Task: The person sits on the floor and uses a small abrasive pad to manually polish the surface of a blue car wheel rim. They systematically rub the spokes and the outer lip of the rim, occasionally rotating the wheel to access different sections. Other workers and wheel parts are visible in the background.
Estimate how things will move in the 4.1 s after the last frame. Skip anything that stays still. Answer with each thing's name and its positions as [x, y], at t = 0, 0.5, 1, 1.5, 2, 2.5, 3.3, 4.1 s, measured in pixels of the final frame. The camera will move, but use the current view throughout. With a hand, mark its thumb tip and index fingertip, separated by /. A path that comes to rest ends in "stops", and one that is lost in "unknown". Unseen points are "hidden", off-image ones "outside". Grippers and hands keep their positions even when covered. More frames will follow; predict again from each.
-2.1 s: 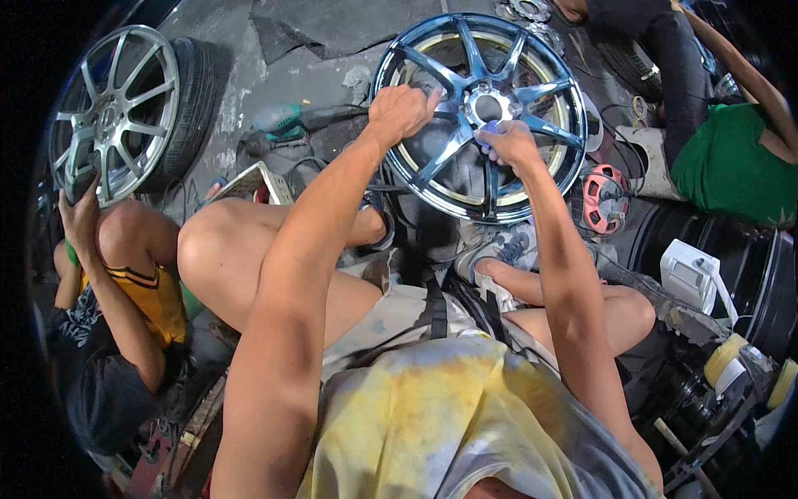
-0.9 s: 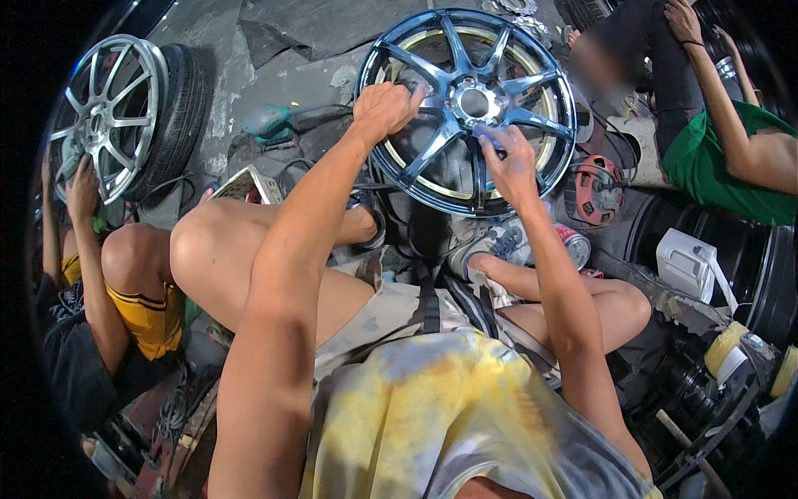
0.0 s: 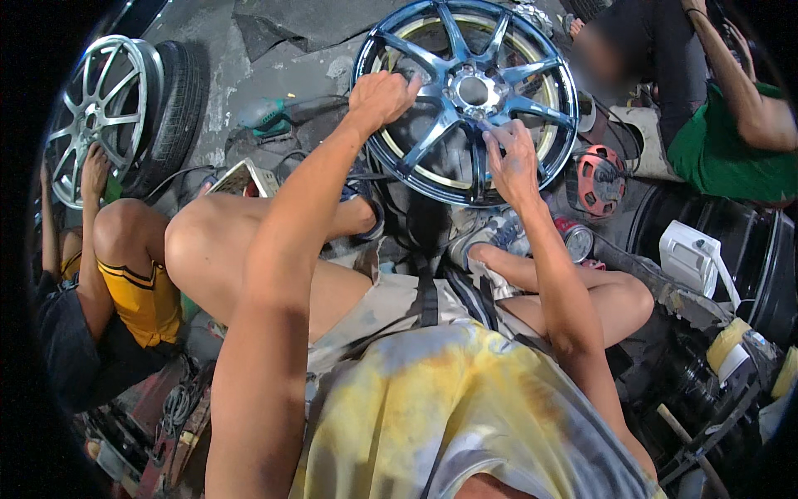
small purple abrasive pad: [493, 130] [491, 125] [496, 136] [475, 124] [472, 126] [464, 118] [468, 118] [477, 134]
right hand: [490, 137]/[488, 128] [498, 125]/[497, 129] [489, 132]/[495, 130] [477, 133]/[475, 124] [474, 133]/[471, 124] [467, 130]/[465, 118] [474, 133]/[468, 120] [483, 145]/[476, 132]

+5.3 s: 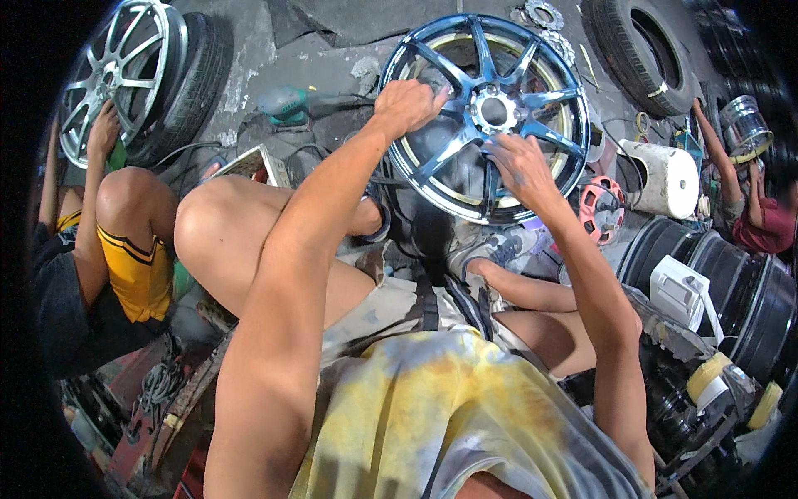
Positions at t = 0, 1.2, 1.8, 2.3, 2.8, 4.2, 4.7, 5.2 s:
blue car wheel rim: [489, 117] [495, 117] [504, 123] stops
small purple abrasive pad: [489, 146] [488, 145] [639, 188] [633, 177] [578, 140] [611, 171] [614, 168] [501, 155]
left hand: [449, 91]/[417, 109] [443, 95]/[412, 109] [483, 155]/[468, 114] [542, 165]/[511, 151] [682, 416]/[688, 413] unknown
right hand: [500, 161]/[492, 149] [492, 160]/[487, 148] [634, 198]/[634, 192] [629, 179]/[631, 177] [597, 158]/[602, 154] [607, 170]/[611, 172] [598, 165]/[603, 152] [501, 172]/[500, 163]

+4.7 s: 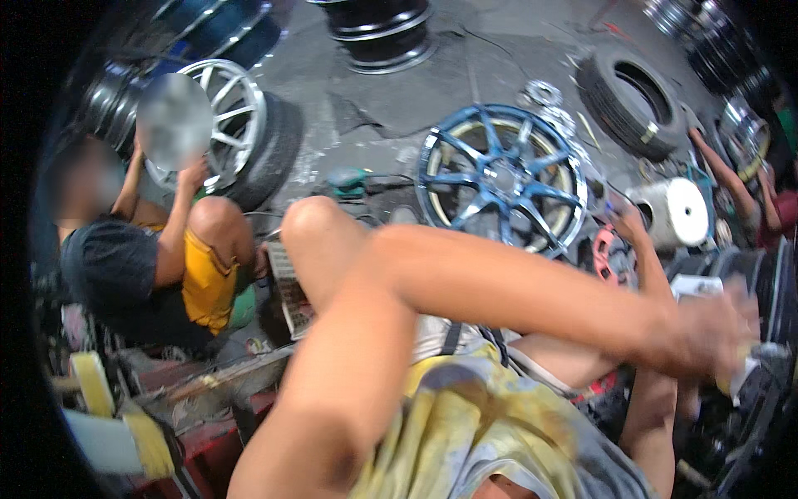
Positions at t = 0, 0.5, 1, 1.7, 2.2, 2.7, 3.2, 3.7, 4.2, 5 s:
blue car wheel rim: [501, 180] [501, 180] [481, 166] [481, 167] [480, 168] [482, 169] [492, 174] [493, 182] stops
small purple abrasive pad: [611, 210] [504, 212] [496, 205] [487, 195] [489, 200] [492, 208] [517, 226] [536, 219] [539, 229] [470, 128]
left hand: [711, 354]/[718, 343] [470, 297]/[461, 277] [466, 294]/[466, 286] [474, 297]/[474, 291] [472, 297]/[472, 288] [468, 292]/[470, 284] [464, 288]/[453, 270] [515, 244]/[500, 214] [479, 211]/[471, 187] [474, 139]/[462, 134]
right hand: [597, 210]/[600, 199] [505, 226]/[504, 219] [498, 214]/[495, 207] [486, 204]/[485, 197] [487, 205]/[486, 199] [491, 213]/[489, 206] [517, 229]/[519, 230] [542, 218]/[537, 225] [545, 229]/[546, 232] [476, 210]/[494, 194]

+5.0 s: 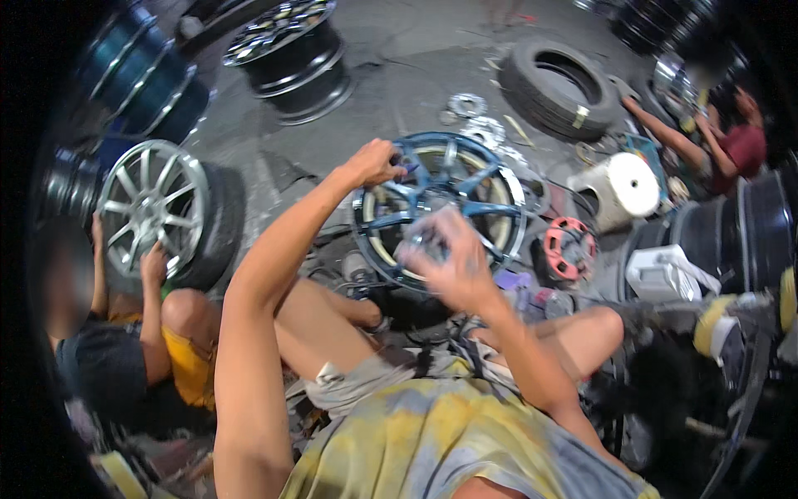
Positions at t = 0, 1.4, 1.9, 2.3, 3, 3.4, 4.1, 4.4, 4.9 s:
small purple abrasive pad: [404, 165] [335, 169] [497, 189] [522, 251] [525, 209] [478, 263] [468, 243] [490, 244] [486, 249]
left hand: [409, 175]/[398, 171] [334, 175]/[324, 177] [482, 185]/[478, 192] [405, 198]/[388, 197] [412, 237]/[411, 254] [450, 251]/[443, 250] [459, 239]/[460, 235] [438, 240]/[463, 222] [438, 232]/[457, 221]
right hand: [411, 257]/[425, 237] [348, 435]/[319, 399] [495, 172]/[488, 177] [508, 252]/[514, 256] [508, 199]/[518, 211] [467, 270]/[479, 257] [475, 247]/[477, 254] [485, 246]/[491, 236] [481, 253]/[484, 251]

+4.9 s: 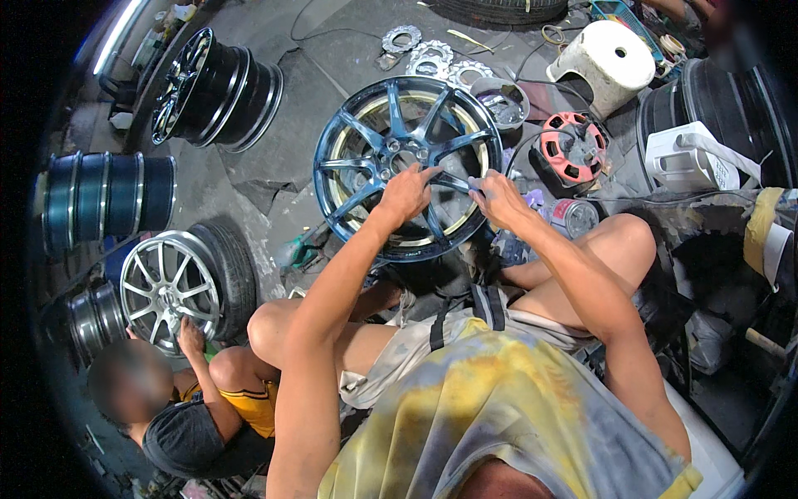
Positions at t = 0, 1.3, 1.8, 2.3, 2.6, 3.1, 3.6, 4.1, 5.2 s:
small purple abrasive pad: [476, 185] [449, 169] [488, 198] [436, 99] [419, 123] stops
left hand: [420, 187]/[435, 167] [371, 174]/[364, 196] [371, 173]/[366, 198] [454, 203]/[445, 216] [365, 168]/[360, 185] [377, 184]/[373, 209] stops
right hand: [472, 193]/[476, 188] [446, 175]/[450, 169] [487, 193]/[482, 201] [429, 104]/[432, 98] [417, 132]/[419, 126] [419, 136]/[421, 129] [421, 136]/[422, 131] [424, 137]/[424, 134] [418, 133]/[420, 130]

